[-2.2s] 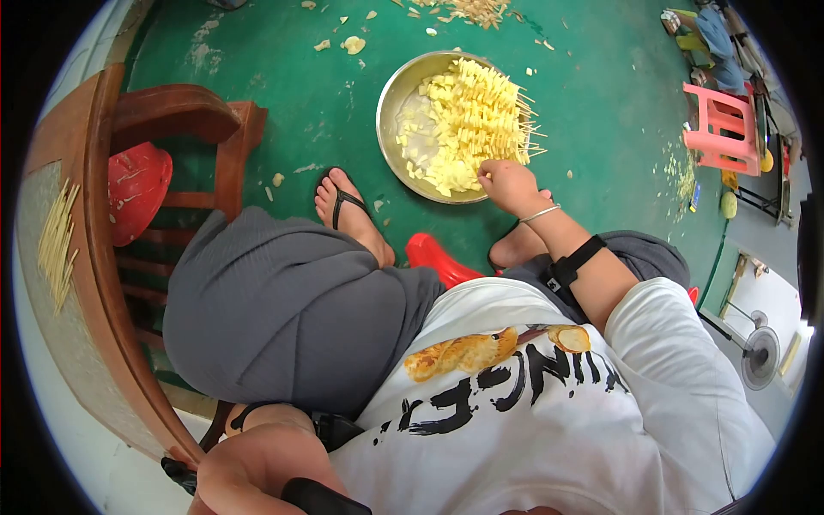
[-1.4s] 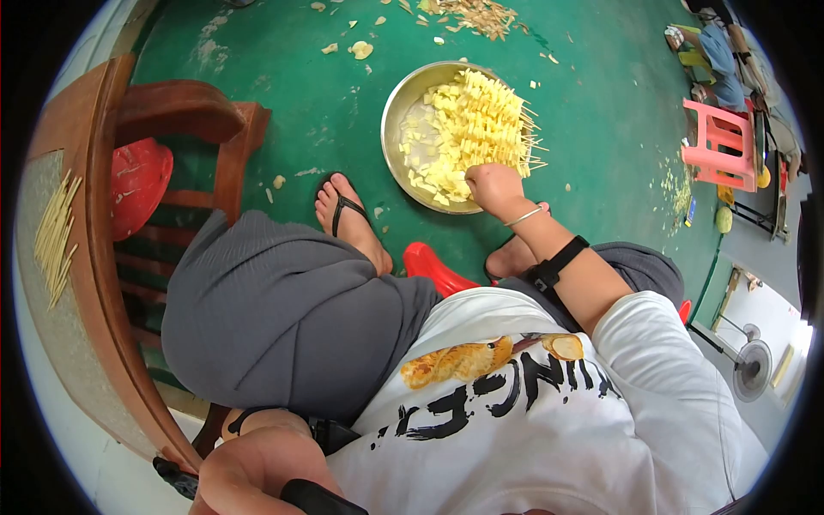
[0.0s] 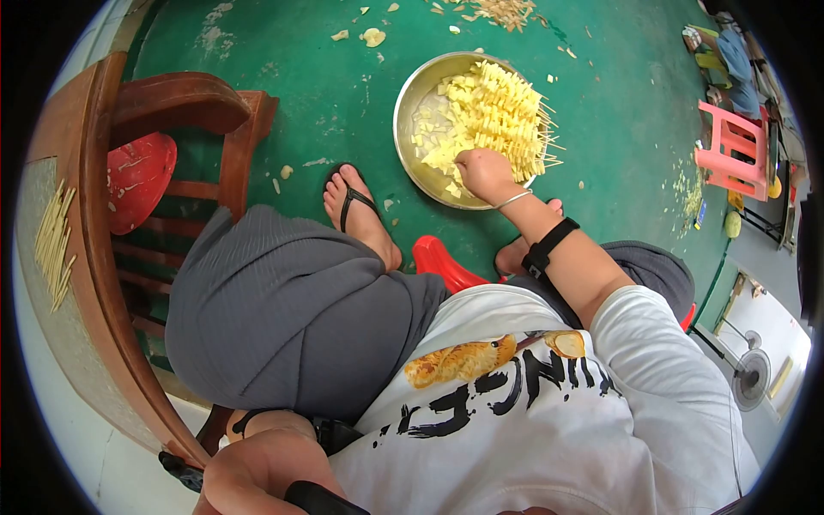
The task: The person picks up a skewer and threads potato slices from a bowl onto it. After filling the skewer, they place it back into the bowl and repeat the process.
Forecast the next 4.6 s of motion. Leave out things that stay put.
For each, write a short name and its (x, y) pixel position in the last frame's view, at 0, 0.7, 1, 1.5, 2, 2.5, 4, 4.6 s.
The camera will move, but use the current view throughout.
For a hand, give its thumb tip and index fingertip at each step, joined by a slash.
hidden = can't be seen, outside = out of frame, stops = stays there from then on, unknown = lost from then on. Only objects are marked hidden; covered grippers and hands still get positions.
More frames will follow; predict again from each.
bamboo skewer with potato slices: (451, 162) (443, 145) (438, 143) (433, 139) (417, 141) stops
right hand: (460, 168)/(461, 167) (458, 148)/(456, 150) (458, 150)/(456, 151) (455, 145)/(453, 147) (434, 151)/(436, 153) (437, 148)/(438, 150) stops

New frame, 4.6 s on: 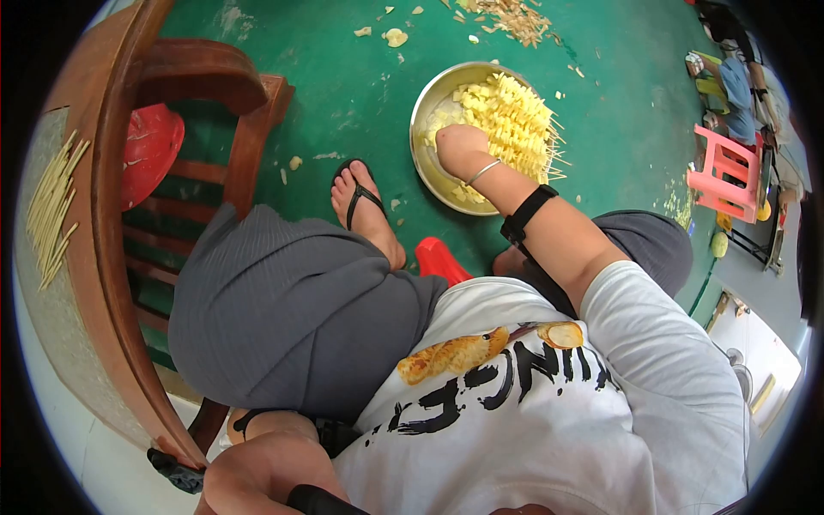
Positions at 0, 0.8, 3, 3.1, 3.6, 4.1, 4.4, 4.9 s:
bamboo skewer with potato slices: (434, 138) (467, 151) (468, 154) (467, 153) (458, 148) (466, 141) (465, 139) (488, 163)
right hand: (451, 147)/(449, 149) (487, 161)/(486, 161) (488, 164)/(488, 164) (487, 163)/(486, 164) (479, 156)/(479, 157) (486, 148)/(485, 149) (484, 145)/(483, 147) (504, 174)/(502, 173)

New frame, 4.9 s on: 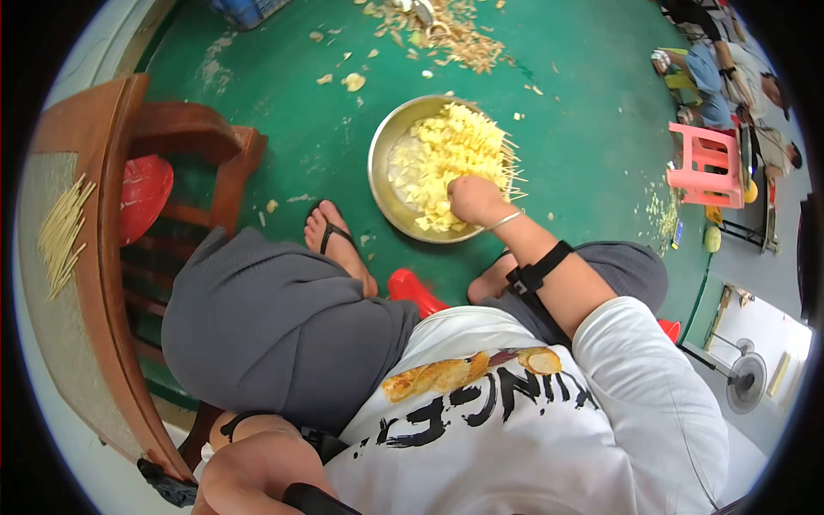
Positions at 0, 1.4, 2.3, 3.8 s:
bamboo skewer with potato slices: (443, 191) (431, 201) (419, 171) (412, 172)
right hand: (459, 200)/(458, 199) (449, 208)/(448, 210) (444, 176)/(443, 176) (435, 178)/(432, 178)

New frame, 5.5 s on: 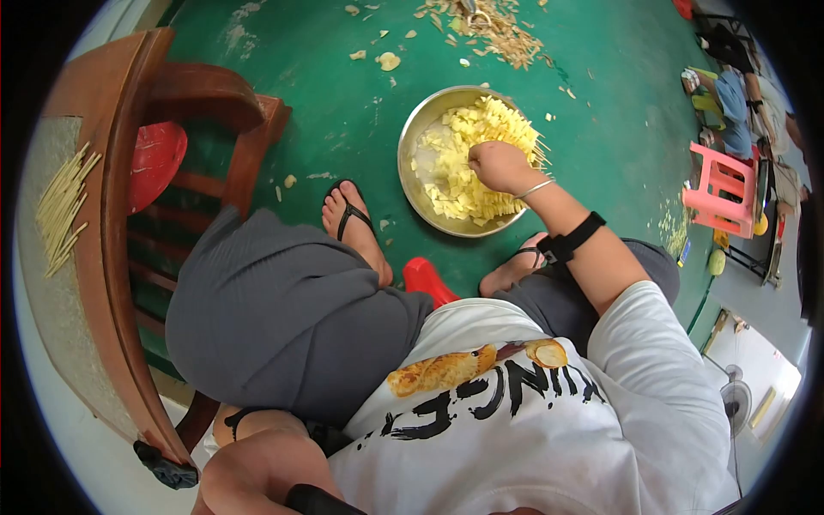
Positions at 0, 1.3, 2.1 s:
bamboo skewer with potato slices: (457, 162) hidden (614, 213)

